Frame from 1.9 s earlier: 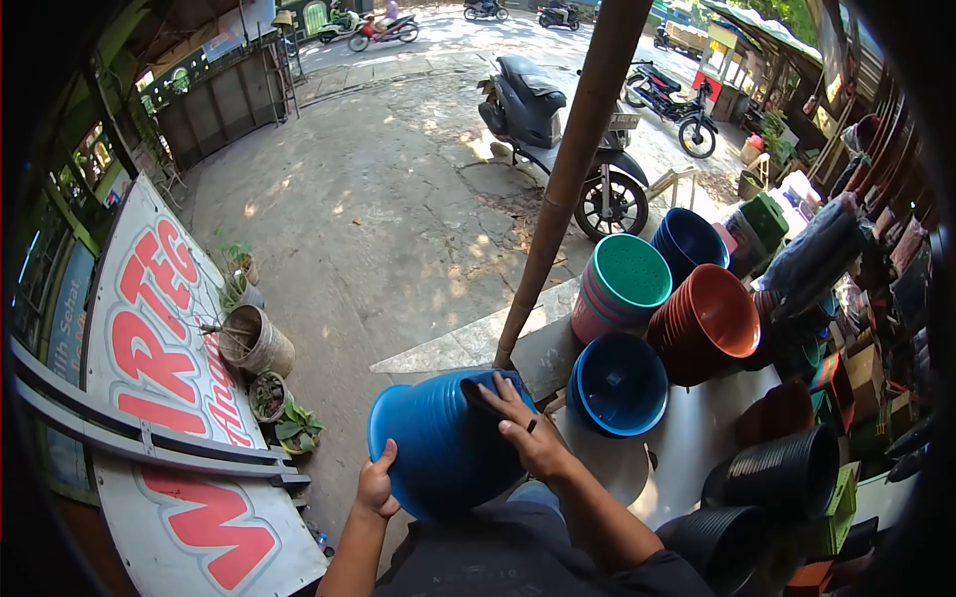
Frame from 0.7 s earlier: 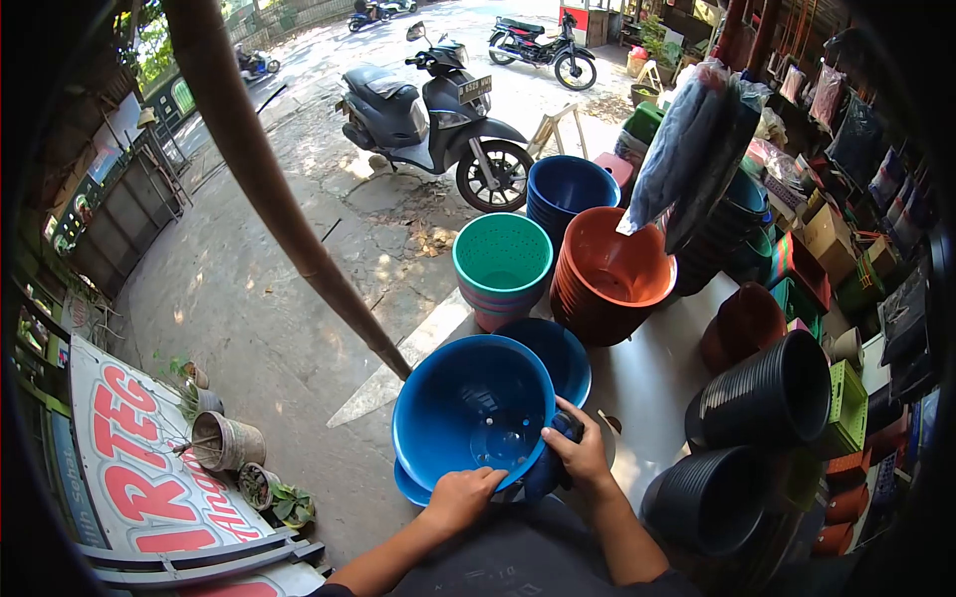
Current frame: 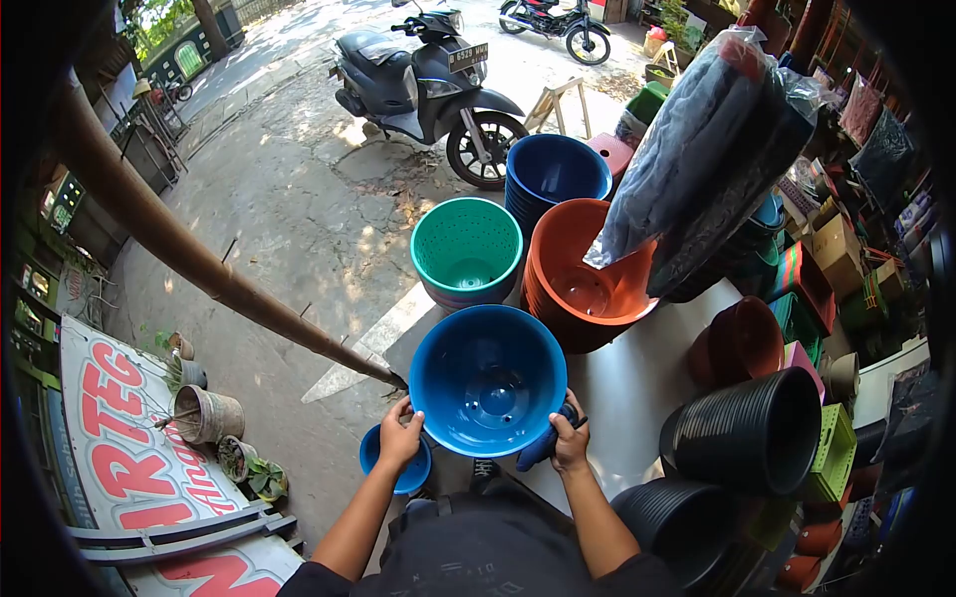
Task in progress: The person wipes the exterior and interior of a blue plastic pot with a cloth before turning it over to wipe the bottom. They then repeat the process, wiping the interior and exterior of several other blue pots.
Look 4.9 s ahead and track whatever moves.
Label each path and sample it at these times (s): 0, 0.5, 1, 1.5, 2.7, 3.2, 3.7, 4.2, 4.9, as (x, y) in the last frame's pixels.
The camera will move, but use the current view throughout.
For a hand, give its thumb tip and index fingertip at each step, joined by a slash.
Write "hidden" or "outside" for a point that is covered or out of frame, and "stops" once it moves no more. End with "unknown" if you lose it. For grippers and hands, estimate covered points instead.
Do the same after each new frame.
dark blue cloth: (547, 439) (546, 440) (545, 445) (470, 466) (324, 511) (318, 512) (307, 517) (319, 513) (333, 511)
left hand: (422, 414)/(408, 395) (436, 414)/(422, 387) (440, 416)/(423, 394) (449, 449)/(459, 442) (315, 511)/(326, 496) (303, 510)/(314, 490) (307, 538)/(296, 486) (294, 521)/(310, 495) (288, 527)/(295, 504)
right hand: (553, 416)/(557, 388) (544, 417)/(555, 402) (548, 425)/(560, 410) (481, 442)/(467, 435) (330, 542)/(328, 496) (323, 545)/(321, 503) (328, 557)/(317, 509) (348, 526)/(338, 507) (396, 502)/(392, 493)

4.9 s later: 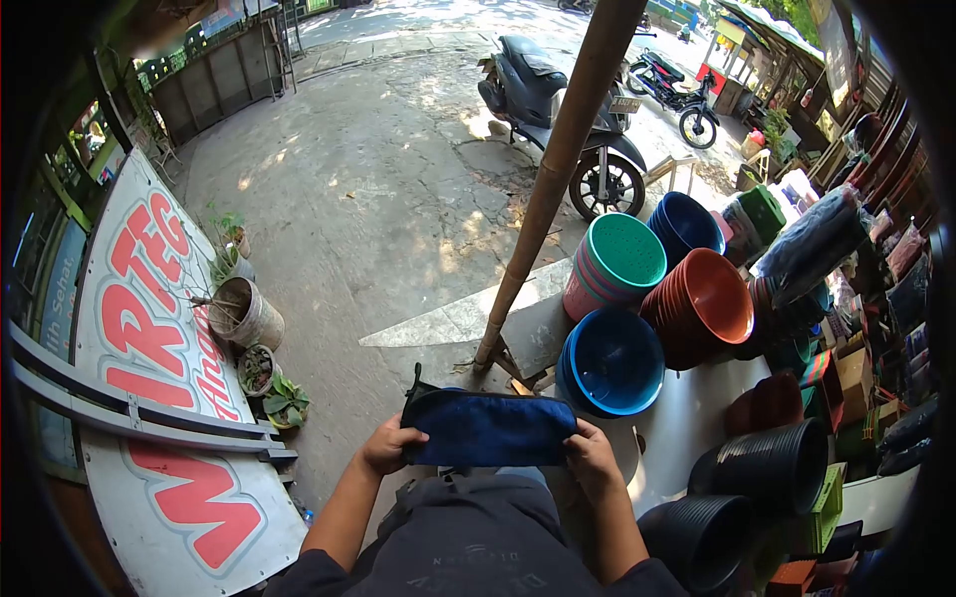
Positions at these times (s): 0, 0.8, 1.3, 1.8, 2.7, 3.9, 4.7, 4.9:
dark blue cloth: (488, 428) (505, 438) (472, 445) (472, 459) (472, 467) (473, 432) (476, 417) (476, 416)
left hand: (424, 437)/(439, 414) (469, 430)/(484, 436) (460, 429)/(475, 430) (469, 438)/(482, 441) (430, 472)/(460, 467) (395, 400)/(394, 399) (457, 425)/(464, 414) (467, 433)/(470, 414)
right hand: (562, 429)/(553, 421) (482, 464)/(472, 445) (495, 458)/(485, 448) (484, 447)/(484, 434) (494, 466)/(477, 417) (558, 405)/(557, 410) (483, 421)/(496, 410) (475, 431)/(483, 417)

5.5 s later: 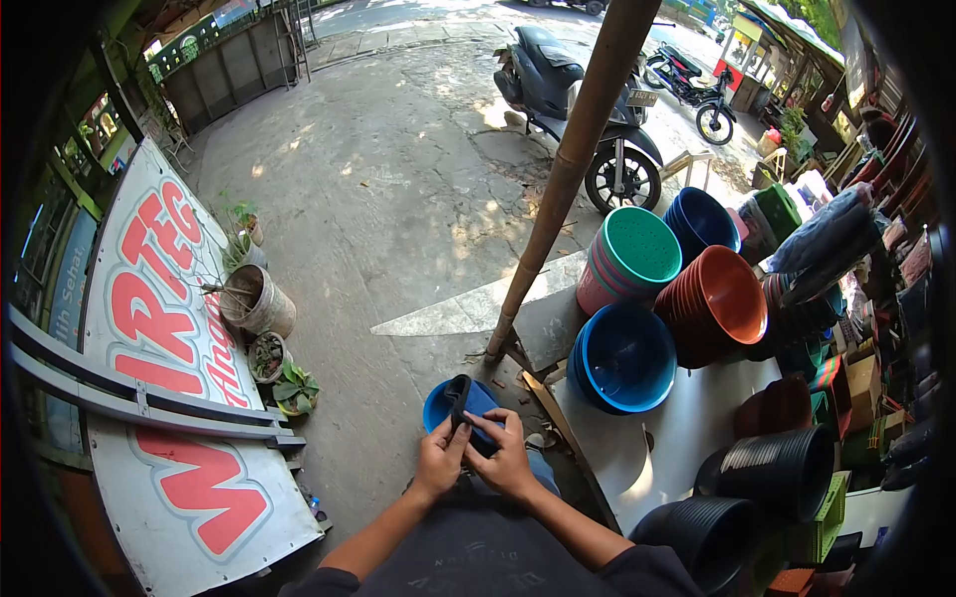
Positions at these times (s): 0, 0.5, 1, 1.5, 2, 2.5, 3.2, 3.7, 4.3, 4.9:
dark blue cloth: (472, 413) (454, 419) (451, 419) (455, 413) (469, 418) (484, 398) (486, 391) (534, 382) (578, 404) (619, 441)
blue ribbed plastic pot: (447, 407) (447, 407) (447, 407) (447, 407) (447, 407) (453, 406) (453, 398) (477, 392) (585, 407) (669, 455)
left hand: (465, 429)/(473, 416) (461, 434)/(460, 432) (431, 434)/(412, 428) (452, 428)/(437, 430) (459, 428)/(452, 432) (431, 430)/(423, 429) (432, 425)/(423, 420) (438, 423)/(431, 404) (499, 452)/(496, 378) (584, 488)/(605, 430)
right hand: (468, 444)/(473, 414) (453, 459)/(473, 409) (464, 447)/(496, 428) (469, 412)/(452, 431) (474, 418)/(470, 418) (486, 395)/(491, 392) (492, 391)/(487, 384) (541, 391)/(539, 375) (568, 422)/(583, 380) (600, 434)/(609, 408)

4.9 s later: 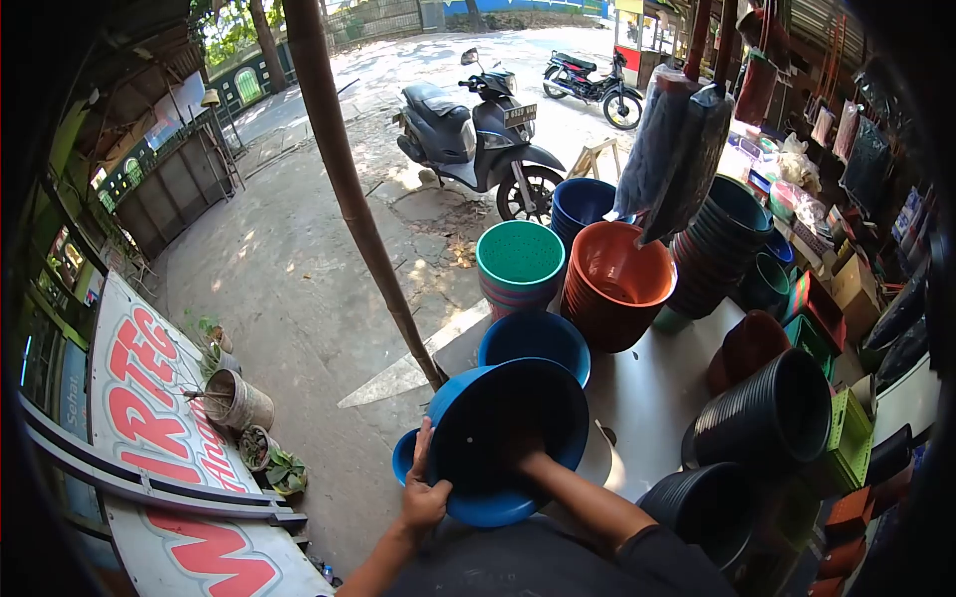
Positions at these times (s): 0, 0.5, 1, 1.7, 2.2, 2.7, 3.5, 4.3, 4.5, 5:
dark blue cloth: (512, 442) (477, 466) (527, 450) (523, 404) (535, 427) (494, 485) (516, 493) (463, 486) (466, 506) (535, 472)
blue ribbed plastic pot: (505, 440) (511, 432) (518, 441) (526, 442) (501, 461) (504, 448) (505, 451) (483, 433) (469, 432) (462, 439)
left hand: (448, 486)/(436, 427) (450, 481)/(429, 425) (460, 494)/(439, 434) (477, 501)/(450, 444) (451, 493)/(448, 439) (457, 483)/(444, 431) (463, 468)/(448, 435) (442, 487)/(414, 437) (431, 487)/(398, 437) (402, 476)/(376, 426)
right hand: (487, 439)/(492, 412) (474, 464)/(462, 438) (508, 441)/(504, 415) (528, 384)/(489, 393) (520, 436)/(509, 422) (484, 494)/(488, 470) (518, 509)/(507, 486) (474, 506)/(452, 479) (479, 526)/(452, 491) (533, 484)/(517, 477)

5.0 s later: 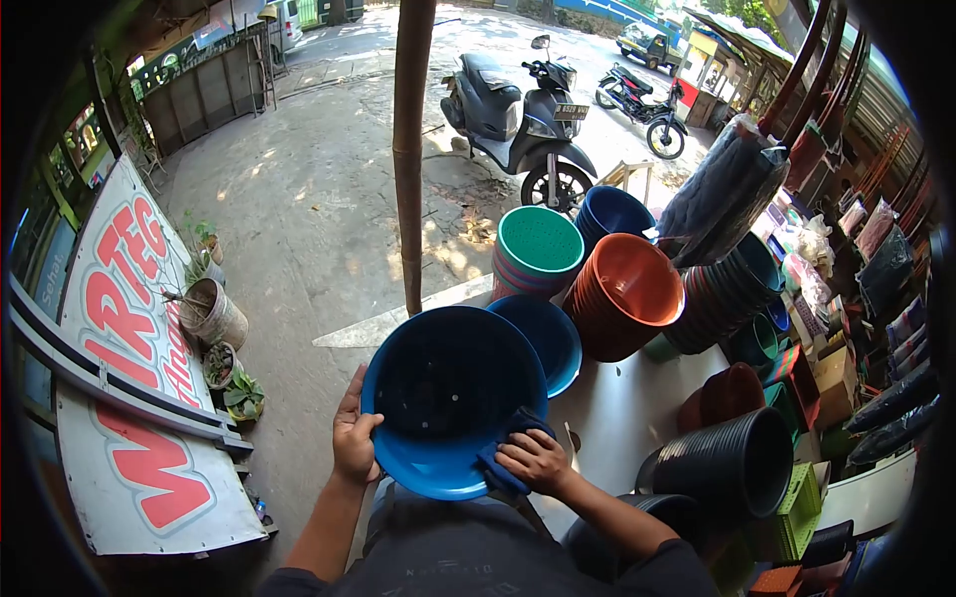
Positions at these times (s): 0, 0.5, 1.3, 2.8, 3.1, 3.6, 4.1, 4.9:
dark blue cloth: (512, 455) (474, 470) (525, 436) (560, 335) (541, 382) (447, 398) (477, 349) (511, 396)
blue ribbed plastic pot: (454, 403) (449, 391) (446, 416) (447, 424) (441, 418) (475, 405) (479, 415) (450, 349)
left hand: (384, 428)/(370, 368) (410, 457)/(398, 422) (381, 413)/(360, 369) (403, 488)/(422, 488) (411, 449)/(409, 425) (399, 423)/(428, 422) (422, 430)/(448, 430) (370, 365)/(403, 356)
right hand: (507, 467)/(495, 456) (470, 475)/(459, 458) (520, 453)/(511, 443) (561, 356)/(558, 326) (525, 408)/(540, 368) (445, 424)/(436, 375) (463, 357)/(476, 344) (478, 421)/(496, 387)

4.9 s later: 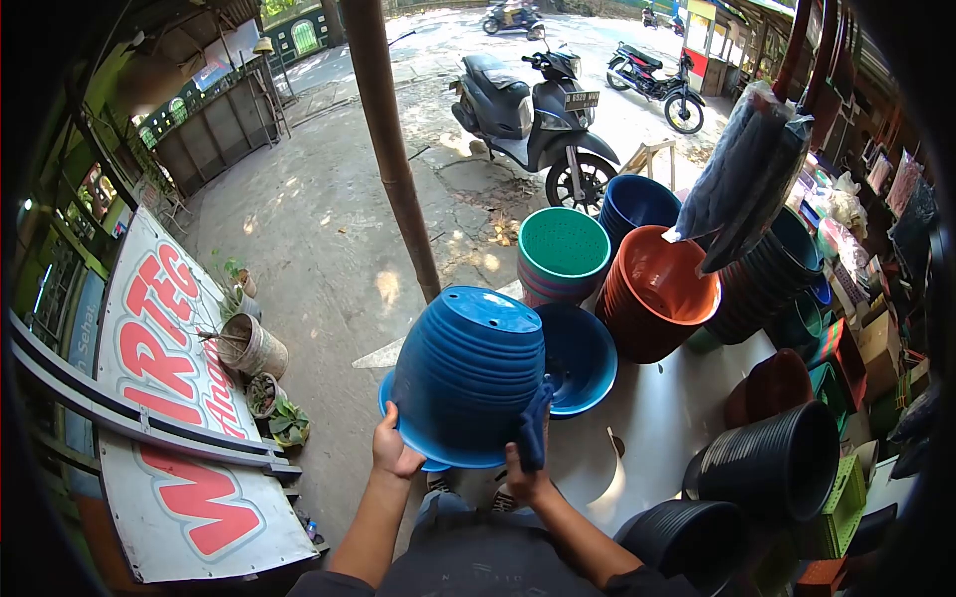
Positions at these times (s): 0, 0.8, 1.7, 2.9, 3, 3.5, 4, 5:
dark blue cloth: (535, 422) (491, 390) (580, 363) (517, 419) (515, 422) (510, 417) (573, 440) (632, 387)
blue ribbed plastic pot: (469, 378) (496, 442) (498, 425) (453, 416) (447, 405) (426, 396) (486, 397) (570, 350)
left hand: (391, 400)/(423, 387) (438, 422)/(456, 432) (410, 439)/(446, 424) (423, 432)/(427, 420) (424, 440)/(422, 428) (423, 471)/(443, 460) (422, 419)/(415, 385) (515, 347)/(504, 321)
right hand: (501, 449)/(518, 414) (488, 420)/(486, 373) (601, 370)/(571, 366) (512, 426)/(504, 406) (511, 423)/(499, 405) (478, 425)/(494, 410) (540, 446)/(564, 421) (617, 394)/(633, 380)

